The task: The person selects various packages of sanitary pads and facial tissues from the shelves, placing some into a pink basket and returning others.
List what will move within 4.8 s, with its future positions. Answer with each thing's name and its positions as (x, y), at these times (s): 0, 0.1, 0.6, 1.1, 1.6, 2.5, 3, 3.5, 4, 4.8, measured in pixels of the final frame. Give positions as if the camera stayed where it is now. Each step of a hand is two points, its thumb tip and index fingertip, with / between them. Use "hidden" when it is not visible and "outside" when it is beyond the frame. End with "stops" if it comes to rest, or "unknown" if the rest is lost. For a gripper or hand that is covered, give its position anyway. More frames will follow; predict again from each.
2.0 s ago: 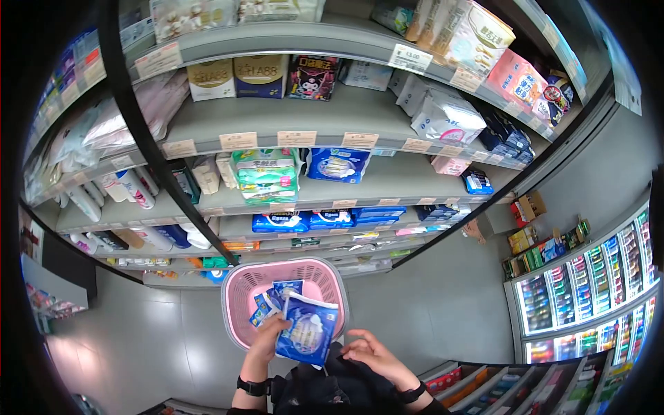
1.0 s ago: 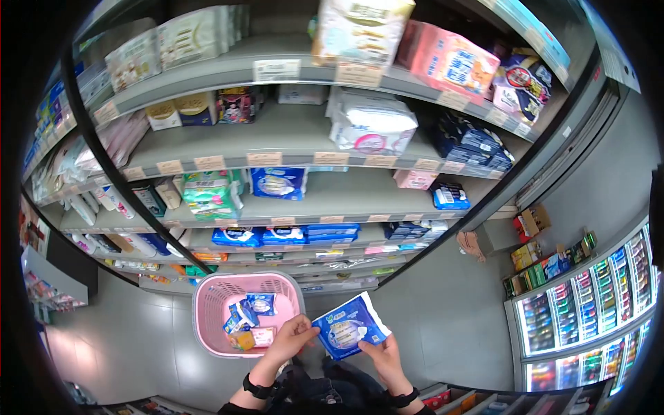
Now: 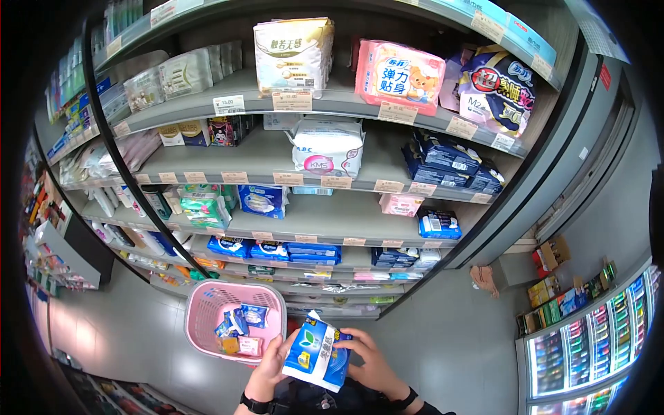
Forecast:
large blue sanitary pad pack: (319, 354) (320, 353) (315, 344) (301, 349) (278, 337) (254, 205) (250, 209) stops
left hand: (280, 335)/(305, 334) (286, 342)/(303, 334) (303, 358)/(303, 340) (282, 359)/(277, 345) (237, 359)/(236, 343) (179, 351)/(180, 341) (184, 345)/(186, 337) (193, 343)/(193, 337) (226, 336)/(220, 327) (243, 341)/(227, 336)
right hand: (341, 366)/(337, 345) (339, 366)/(335, 344) (337, 363)/(337, 341) (325, 363)/(328, 339) (281, 343)/(288, 324) (260, 212)/(279, 187) (254, 215)/(272, 194) (273, 222)/(284, 215) stops

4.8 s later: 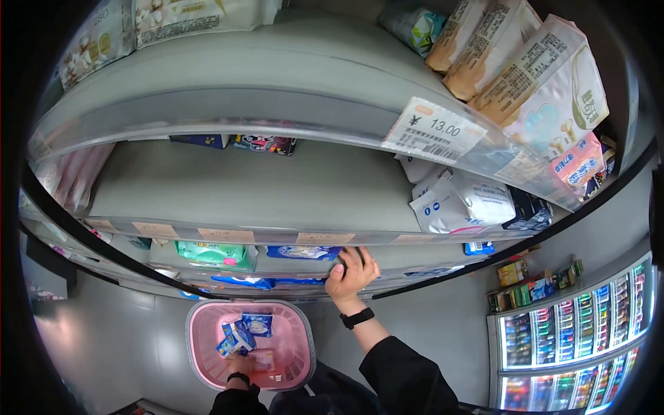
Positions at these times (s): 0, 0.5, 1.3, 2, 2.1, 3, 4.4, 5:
small yellow-orange pack: hidden hidden (249, 381) (259, 377) (255, 376) (238, 299) hidden hidden
left hand: (254, 358)/(233, 354) (247, 356)/(233, 354) (234, 392)/(239, 372) (255, 397)/(228, 360) (257, 395)/(236, 361) (240, 301)/(238, 299) (239, 277)/(241, 277) (228, 298)/(232, 302)
right hand: (339, 263)/(343, 251) (340, 264)/(340, 252) (339, 271)/(351, 257) (262, 389)/(262, 353) (262, 392)/(261, 354) (335, 368)/(332, 351) (350, 356)/(348, 343) (347, 362)/(346, 349)

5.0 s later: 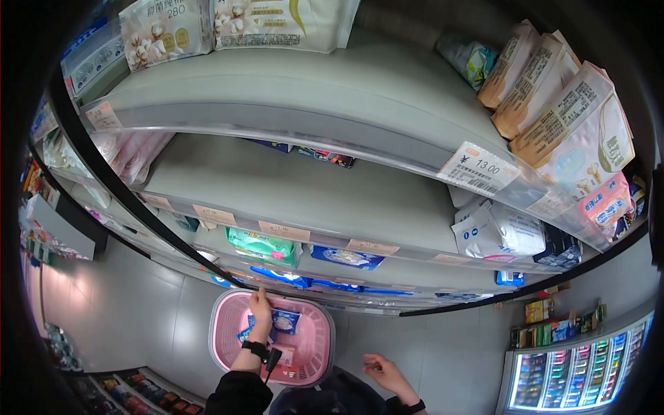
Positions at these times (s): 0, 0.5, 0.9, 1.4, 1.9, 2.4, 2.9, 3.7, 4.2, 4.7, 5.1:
left hand: (261, 290)/(264, 295) (230, 347)/(211, 340) (237, 363)/(205, 350) (236, 362)/(205, 349) (221, 341)/(209, 333) (222, 340)/(212, 335) (223, 341)/(212, 336) (225, 341)/(213, 336) (224, 341)/(213, 336) (225, 341)/(213, 335) (224, 342)/(208, 323)
right hand: (364, 370)/(365, 357) (355, 365)/(354, 356) (342, 357)/(339, 348) (319, 347)/(335, 325) (318, 351)/(336, 338) (320, 350)/(338, 338) (323, 352)/(339, 338) (324, 352)/(339, 339) stops

